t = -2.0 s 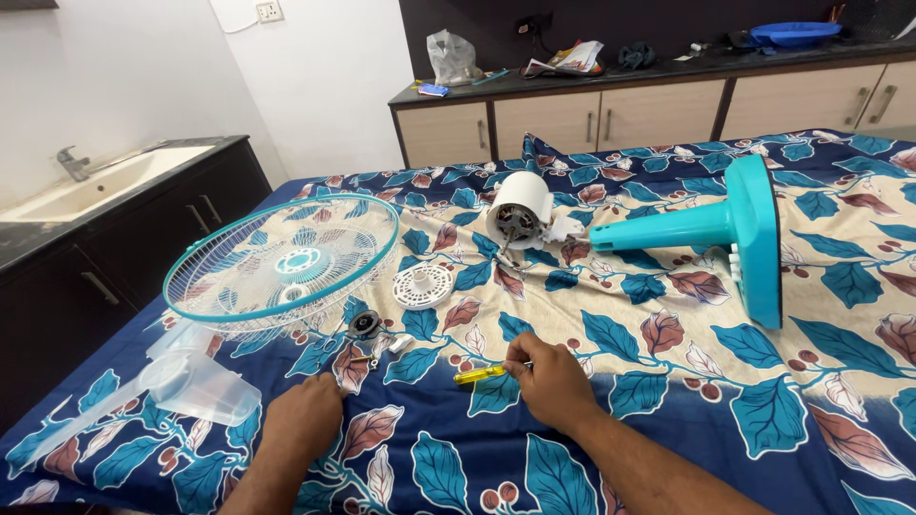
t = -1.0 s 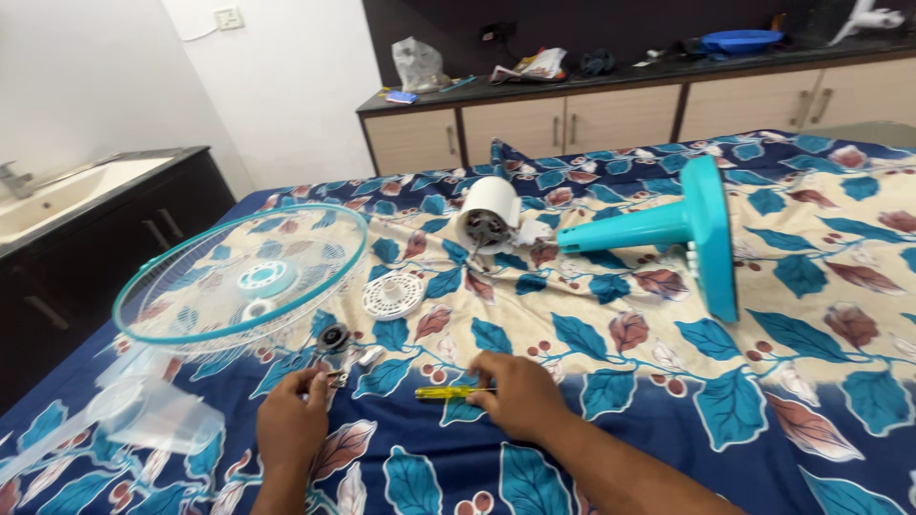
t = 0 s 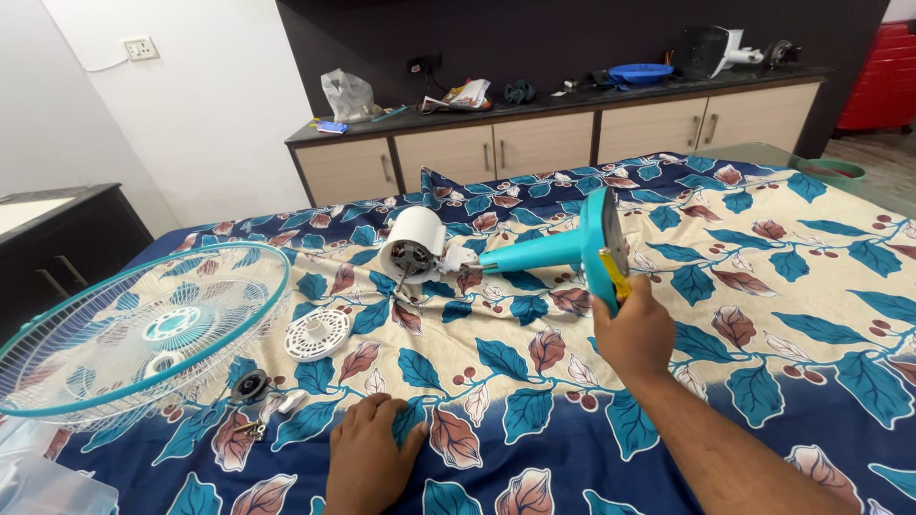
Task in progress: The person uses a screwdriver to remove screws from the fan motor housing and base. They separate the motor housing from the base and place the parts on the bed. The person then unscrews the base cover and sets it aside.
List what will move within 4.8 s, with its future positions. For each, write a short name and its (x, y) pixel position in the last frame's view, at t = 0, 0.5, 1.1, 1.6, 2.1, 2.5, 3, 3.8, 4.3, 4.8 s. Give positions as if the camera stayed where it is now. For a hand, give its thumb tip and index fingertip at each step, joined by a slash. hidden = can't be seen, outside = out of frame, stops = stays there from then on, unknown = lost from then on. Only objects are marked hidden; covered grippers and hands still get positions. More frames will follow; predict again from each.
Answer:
yellow-handled screwdriver: (615, 276) (430, 419) (588, 277) (545, 305) (585, 326) (499, 382) (494, 414) (532, 430) (538, 430) (565, 410)
teal fan base with black bottom cover: (595, 250) (479, 301) (506, 317) (458, 325) (457, 326) (457, 326) (457, 326) (457, 326) (457, 325) (467, 323)
left hand: (420, 424)/(400, 396) (412, 427)/(395, 405) (416, 427)/(398, 405) (418, 426)/(399, 406) (409, 433)/(387, 405) (441, 424)/(412, 381) (490, 429)/(482, 426) (425, 365)/(381, 356) (414, 379)/(382, 351) (398, 364)/(400, 374)
right hand: (591, 301)/(623, 288) (443, 419)/(442, 383) (557, 303)/(587, 308) (514, 333)/(543, 320) (556, 341)/(571, 351) (510, 392)/(525, 377) (560, 337)/(567, 341) (532, 403)/(516, 407) (538, 405)/(520, 412) (559, 386)/(542, 399)

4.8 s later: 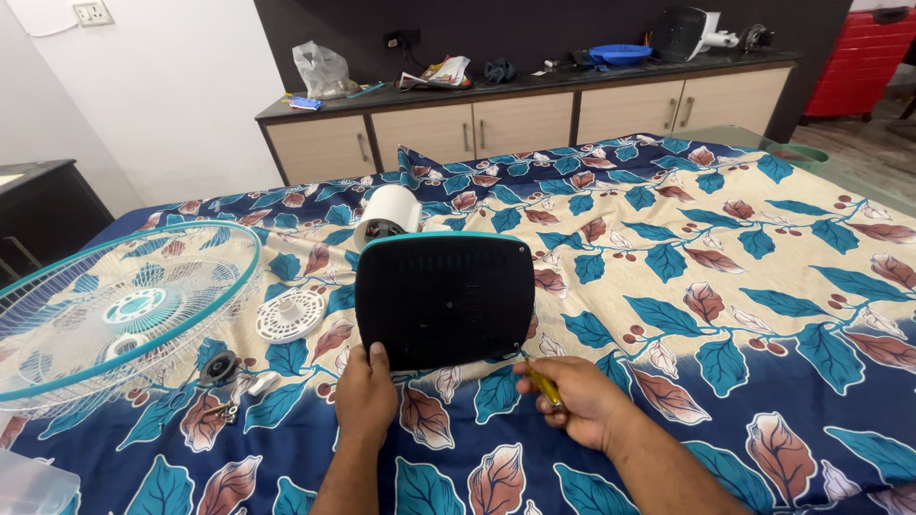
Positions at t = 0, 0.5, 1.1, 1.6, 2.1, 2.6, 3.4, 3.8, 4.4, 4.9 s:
yellow-handled screwdriver: (544, 385) (558, 375) (538, 366) (541, 361) (550, 354) (557, 357) (548, 354) (548, 359) (545, 360) (533, 366)
left hand: (377, 342)/(379, 352) (375, 342)/(384, 347) (378, 341)/(380, 343) (377, 341)/(376, 338) (380, 342)/(380, 344) (382, 344)/(383, 348) (382, 345)/(382, 347) (381, 345)/(382, 347) (412, 347)/(381, 327) (562, 438)/(534, 397)
right hand: (538, 361)/(522, 374) (535, 353)/(526, 362) (526, 373)/(540, 366) (534, 371)/(546, 353) (550, 355)/(553, 341) (545, 350)/(564, 337) (539, 351)/(557, 340) (538, 354)/(555, 336) (544, 363)/(549, 342) (532, 378)/(534, 341)

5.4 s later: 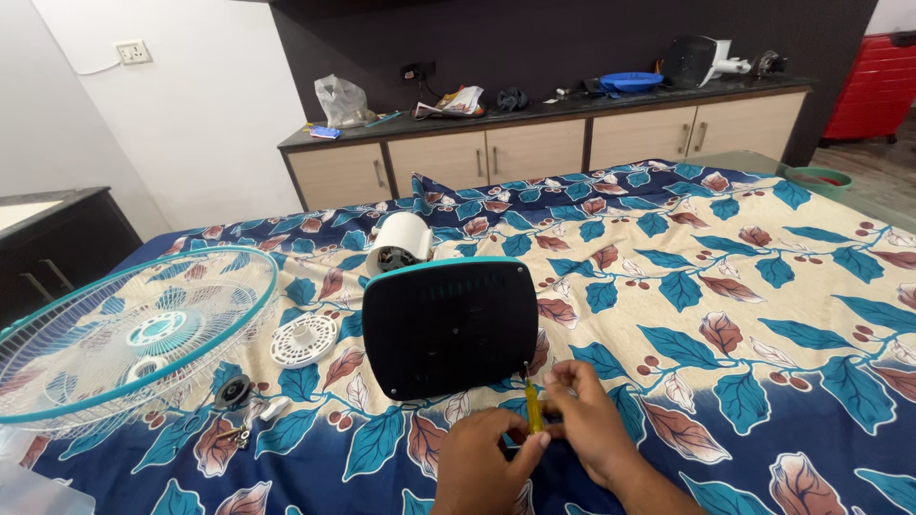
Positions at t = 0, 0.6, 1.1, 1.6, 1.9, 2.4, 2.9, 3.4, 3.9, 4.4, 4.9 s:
yellow-handled screwdriver: (532, 402) (537, 404) (536, 407) (536, 406) (536, 406) (535, 407) (534, 405) (532, 407) (532, 412) (528, 414) (472, 402)
left hand: (546, 444)/(524, 438) (555, 455)/(525, 426) (554, 451)/(522, 414) (553, 452)/(524, 413) (551, 453)/(525, 413) (551, 453)/(525, 413) (552, 450)/(526, 409) (546, 457)/(524, 400) (544, 453)/(528, 401) (535, 453)/(530, 396) (457, 393)/(465, 399)
right hand: (550, 381)/(548, 373) (538, 393)/(541, 378) (542, 395)/(540, 378) (541, 397)/(538, 377) (545, 396)/(538, 380) (539, 398)/(535, 378) (541, 397)/(534, 383) (537, 397)/(534, 378) (538, 395)/(532, 380) (535, 396)/(537, 379) (551, 391)/(545, 373)

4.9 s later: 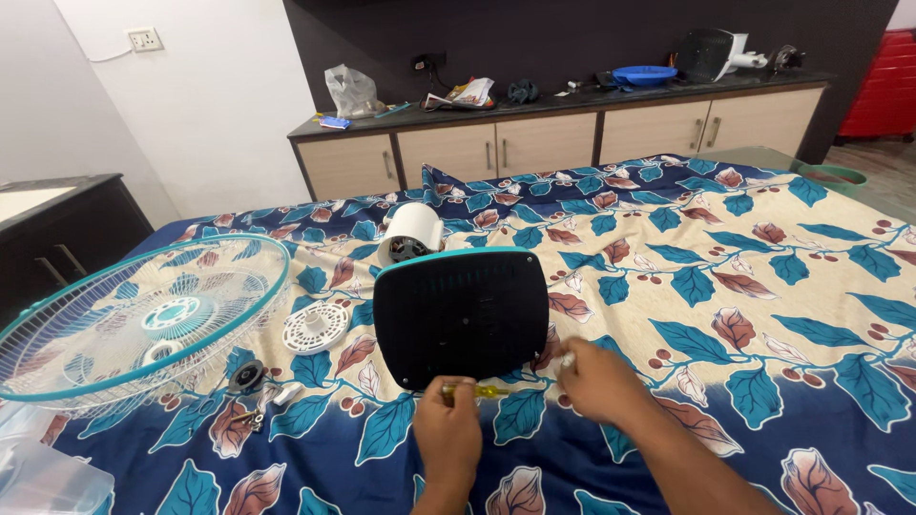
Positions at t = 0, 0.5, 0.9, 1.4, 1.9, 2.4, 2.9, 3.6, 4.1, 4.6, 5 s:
yellow-handled screwdriver: (482, 391) (482, 391) (485, 391) (487, 393) (488, 393) (487, 391) (483, 390) (487, 389) (505, 393) (503, 400) (488, 403)
small metal screw: (538, 355) (535, 354) (534, 353) (535, 353) (536, 355) (540, 357) (540, 361) (537, 364) (518, 374) (496, 385) hidden
left hand: (468, 381)/(475, 387) (471, 381)/(478, 387) (473, 381)/(480, 387) (474, 383)/(481, 389) (474, 383)/(481, 389) (475, 381)/(481, 388) (470, 382)/(477, 385) (492, 397)/(486, 387) (504, 390)/(508, 384) (495, 387)/(495, 390) (422, 369)/(435, 376)
right hand: (560, 381)/(555, 364) (529, 360)/(546, 356) (528, 360)/(544, 360) (535, 358)/(543, 357) (529, 363)/(546, 361) (544, 360)/(551, 354) (545, 369)/(545, 366) (541, 365)/(543, 361) (507, 391)/(510, 388) (502, 394)/(507, 377) (501, 412)/(495, 393)

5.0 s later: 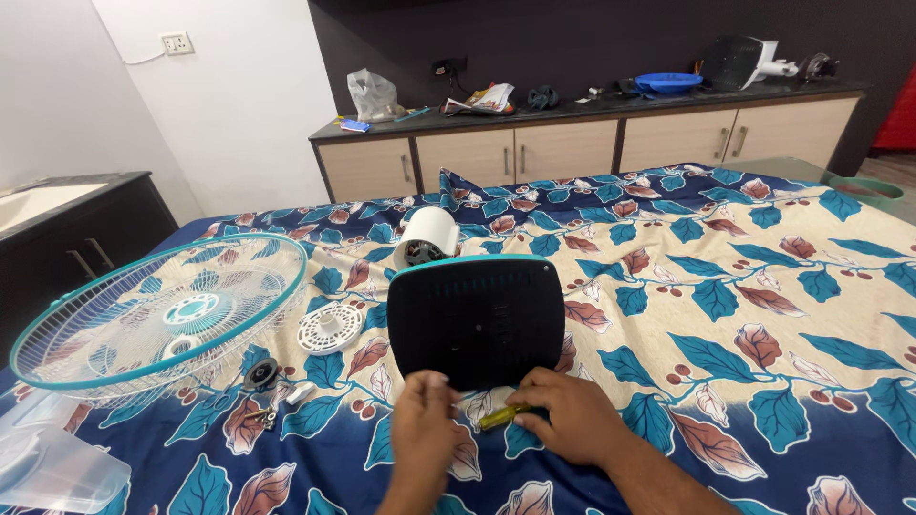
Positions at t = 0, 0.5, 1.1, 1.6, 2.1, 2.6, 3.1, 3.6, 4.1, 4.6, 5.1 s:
yellow-handled screwdriver: (504, 415) (506, 414) (511, 401) (578, 336) (617, 331) (558, 348) (494, 412) (491, 412) (479, 421) (469, 449) (471, 449)
teal fan base with black bottom cover: (477, 323) (477, 323) (477, 323) (480, 323) (505, 321) stops
left hand: (438, 377)/(450, 384) (335, 406)/(330, 407) (394, 396)/(365, 374) (432, 402)/(406, 359) (447, 413)/(433, 375) (441, 403)/(435, 392) (441, 404)/(434, 392) (444, 396)/(421, 363) (448, 399)/(435, 366) stops
right hand: (517, 424)/(511, 405) (518, 422)/(514, 403) (521, 409)/(525, 392) (573, 349)/(582, 346) (607, 337)/(601, 342) (541, 354)/(543, 354) (490, 419)/(475, 405) (489, 415)/(489, 409) (470, 425)/(481, 421) (464, 476)/(455, 450) (475, 433)/(471, 434)

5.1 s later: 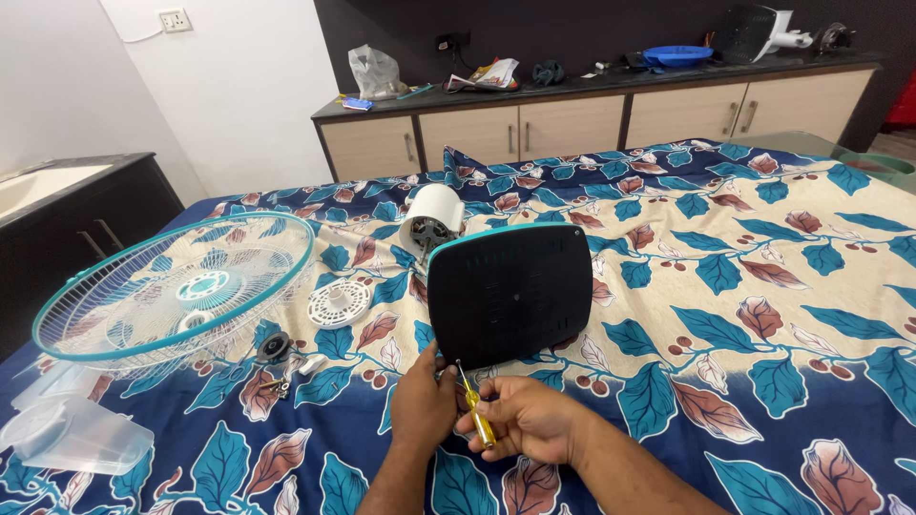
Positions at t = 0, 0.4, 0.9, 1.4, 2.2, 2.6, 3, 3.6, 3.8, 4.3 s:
left hand: (451, 367)/(437, 337) (448, 370)/(437, 340) (448, 368)/(436, 339) (465, 361)/(461, 388) (465, 361)/(466, 381) (454, 357)/(464, 379) (470, 373)/(468, 394) (470, 365)/(465, 395) (469, 370)/(466, 395) (464, 364)/(465, 391)
right hand: (481, 398)/(476, 399) (475, 397)/(474, 401) (475, 385)/(486, 388) (482, 380)/(485, 390) (499, 399)/(477, 390) (493, 392)/(493, 386) (483, 389)/(482, 392) (484, 394)/(489, 389) (486, 386)/(480, 390) (487, 392)/(485, 383)

